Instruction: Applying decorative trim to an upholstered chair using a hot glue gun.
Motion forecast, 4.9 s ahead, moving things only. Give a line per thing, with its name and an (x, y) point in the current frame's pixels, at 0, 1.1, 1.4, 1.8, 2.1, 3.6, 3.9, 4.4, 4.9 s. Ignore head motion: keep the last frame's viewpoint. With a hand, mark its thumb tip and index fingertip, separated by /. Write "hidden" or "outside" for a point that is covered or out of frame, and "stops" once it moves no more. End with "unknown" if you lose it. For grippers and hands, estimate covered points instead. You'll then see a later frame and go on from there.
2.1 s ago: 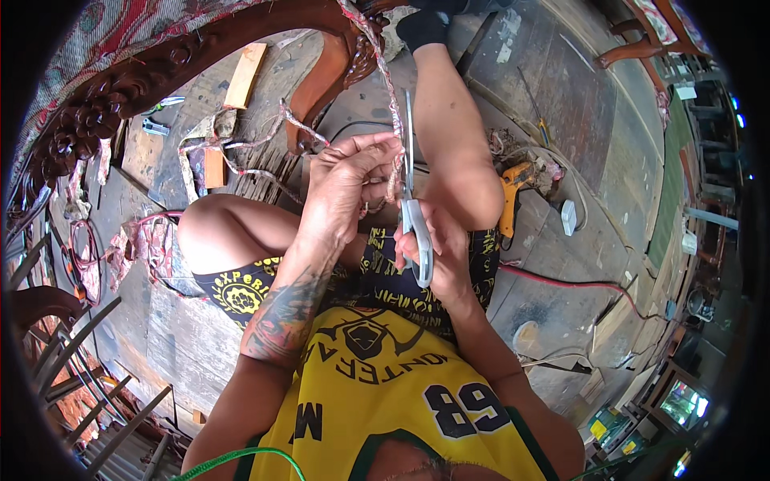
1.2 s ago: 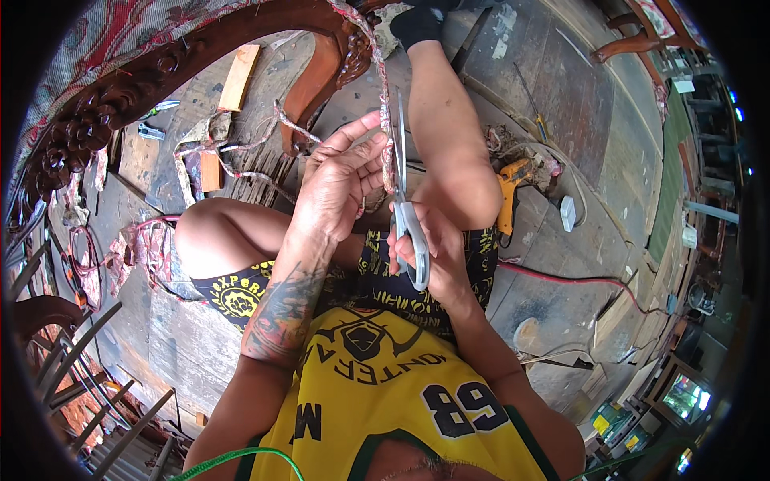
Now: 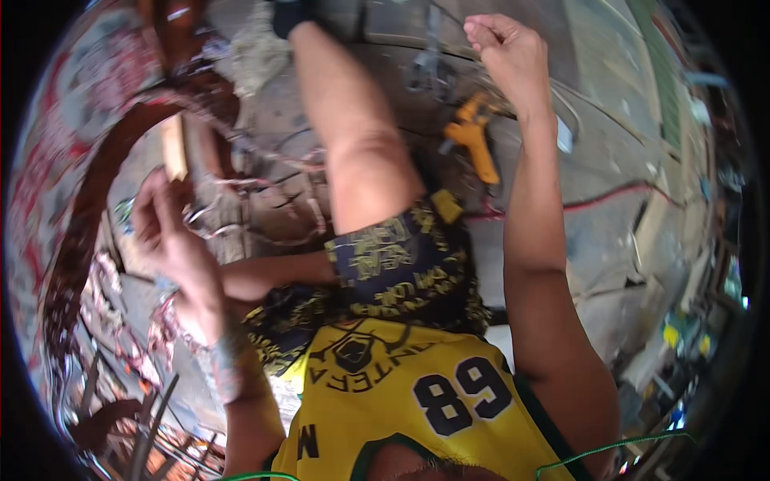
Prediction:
yellow hot glue gun: (472, 135) outside (341, 43) (307, 94) (289, 107) (250, 150) stops
floral fabric trim cord: (283, 159) (296, 146) (284, 141) (250, 180) (245, 177) (214, 173) stops
left hand: (160, 186)/(166, 177) (226, 85)/(181, 131) (198, 89)/(187, 113) (176, 105)/(181, 120) (174, 105)/(155, 125) (150, 120)/(150, 131) stops
right hand: (471, 30)/(470, 25) outside (298, 72)/(291, 66) (265, 138)/(267, 113) (252, 151)/(261, 131) (230, 178)/(226, 178) (227, 169)/(218, 161) stops

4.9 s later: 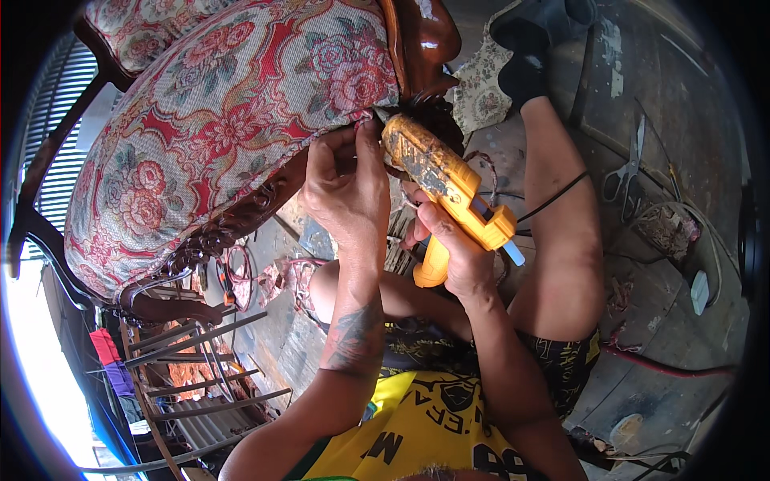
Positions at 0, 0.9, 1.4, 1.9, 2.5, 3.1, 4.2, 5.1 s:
yellow hot glue gun: (445, 184) (452, 184) (455, 182) (457, 183) (459, 183) (523, 175) (645, 305) (658, 274)
floral fabric trim cord: (407, 202) (411, 199) (411, 200) (412, 202) (413, 203) (427, 181) (496, 217) (482, 232)
left hand: (366, 126)/(361, 134) (365, 128)/(361, 136) (364, 126)/(359, 136) (365, 127)/(360, 136) (365, 127)/(360, 136) (375, 127)/(366, 134) (428, 221)/(429, 217) (404, 126)/(417, 116)
right hand: (426, 204)/(413, 192) (428, 206)/(421, 192) (431, 204)/(424, 189) (432, 205)/(426, 191) (433, 205)/(428, 191) (515, 210)/(479, 178) (649, 291)/(669, 267) (456, 140)/(461, 137)

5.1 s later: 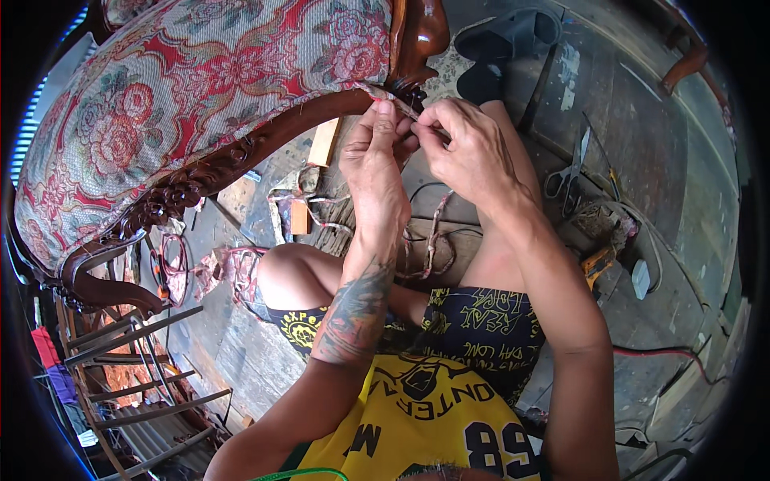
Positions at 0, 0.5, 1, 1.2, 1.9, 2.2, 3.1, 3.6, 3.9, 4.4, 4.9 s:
floral fabric trim cord: (438, 214) (436, 206) (437, 199) (437, 196) (438, 197) (440, 198) (441, 207) (442, 206) (440, 208) stops
left hand: (382, 106)/(393, 101) (381, 106)/(392, 99) (384, 101)/(392, 100) (386, 98)/(396, 95) (387, 112)/(384, 112) (347, 131)/(355, 106) (339, 123)/(357, 94) (339, 128)/(355, 99) (340, 127)/(350, 95) (338, 127)/(359, 93) (339, 124)/(366, 92)
right hand: (426, 125)/(433, 122) (422, 129)/(424, 117) (407, 107)/(402, 98) (406, 98)/(400, 85) (402, 101)/(400, 87) (402, 109)/(391, 94) (401, 105)/(392, 91) (398, 112)/(389, 96) (401, 103)/(393, 89) stops

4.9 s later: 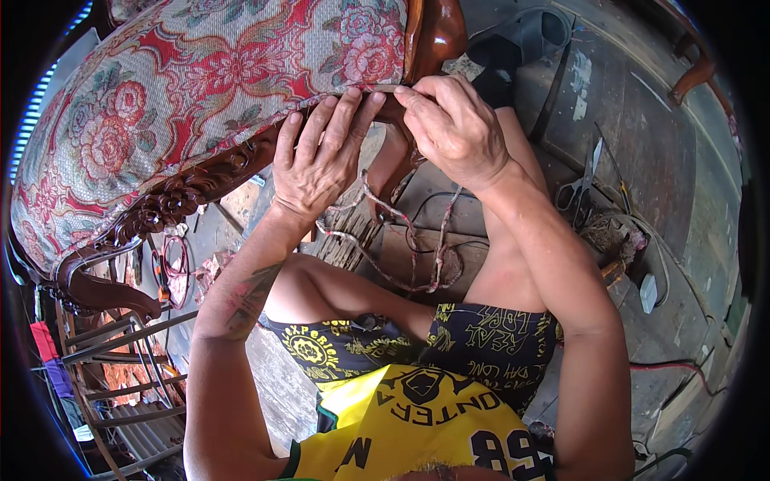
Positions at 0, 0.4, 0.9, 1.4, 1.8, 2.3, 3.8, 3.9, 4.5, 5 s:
left hand: (346, 131)/(376, 97) (350, 129)/(374, 97) (357, 134)/(372, 97) (346, 138)/(374, 100) (361, 138)/(378, 97) (359, 136)/(384, 97) (364, 141)/(383, 99) (363, 140)/(380, 97) (361, 138)/(379, 95) (348, 140)/(370, 99)

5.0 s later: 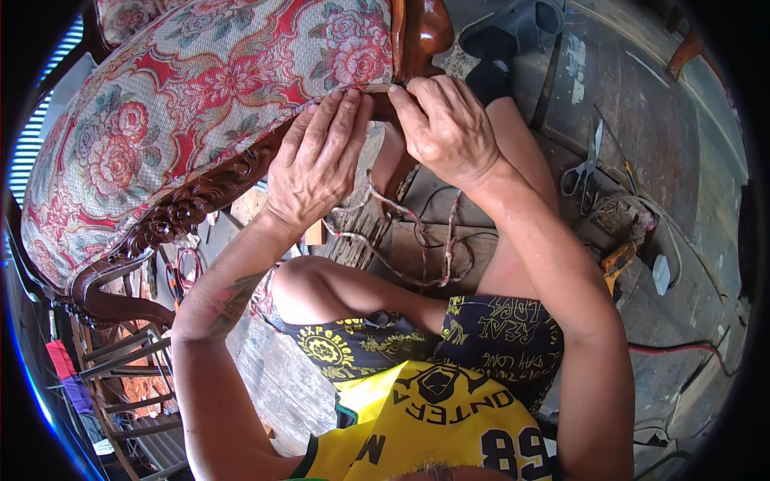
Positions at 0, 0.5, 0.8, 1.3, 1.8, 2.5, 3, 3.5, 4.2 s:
floral fabric trim cord: (452, 221) (436, 219) (415, 222) (411, 219) (424, 215) hidden hidden (433, 225) (437, 226)
left hand: (347, 141)/(365, 100) (352, 140)/(377, 100) (357, 145)/(382, 97) (379, 140)/(395, 93) (380, 141)/(393, 95) (381, 131)/(399, 93) stops
right hand: (408, 110)/(402, 89) (415, 102)/(402, 87) (425, 93)/(406, 86) (429, 91)/(412, 85) (423, 99)/(407, 88) (431, 93)/(410, 85) (425, 90)/(403, 82) (421, 99)/(405, 86) (418, 102)/(405, 88)

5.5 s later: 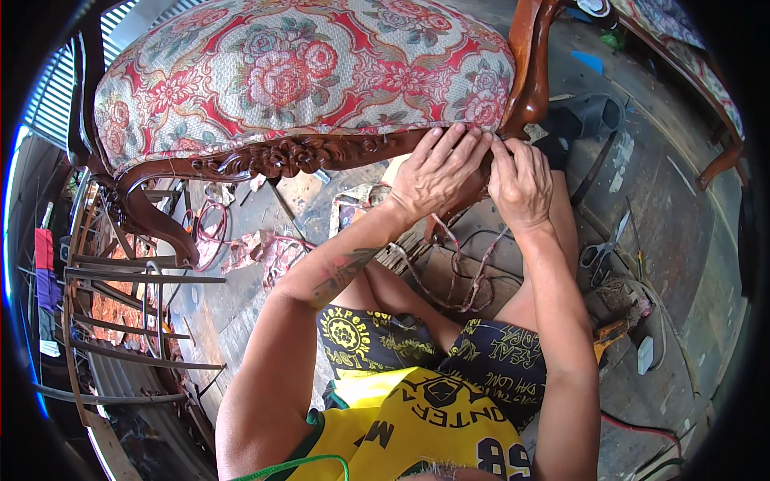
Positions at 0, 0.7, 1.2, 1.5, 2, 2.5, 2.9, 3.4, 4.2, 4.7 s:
floral fabric trim cord: (484, 261) (483, 263) (481, 258) (478, 261) (480, 258) (481, 259) (490, 255) (501, 266) (475, 258) (472, 261)
left hand: (463, 167)/(484, 139) (470, 171)/(485, 140) (475, 174)/(490, 140) (476, 175)/(492, 139) (482, 176)/(492, 137) (483, 181)/(493, 139) (468, 161)/(478, 133) (462, 160)/(475, 136) (486, 181)/(496, 143) unknown

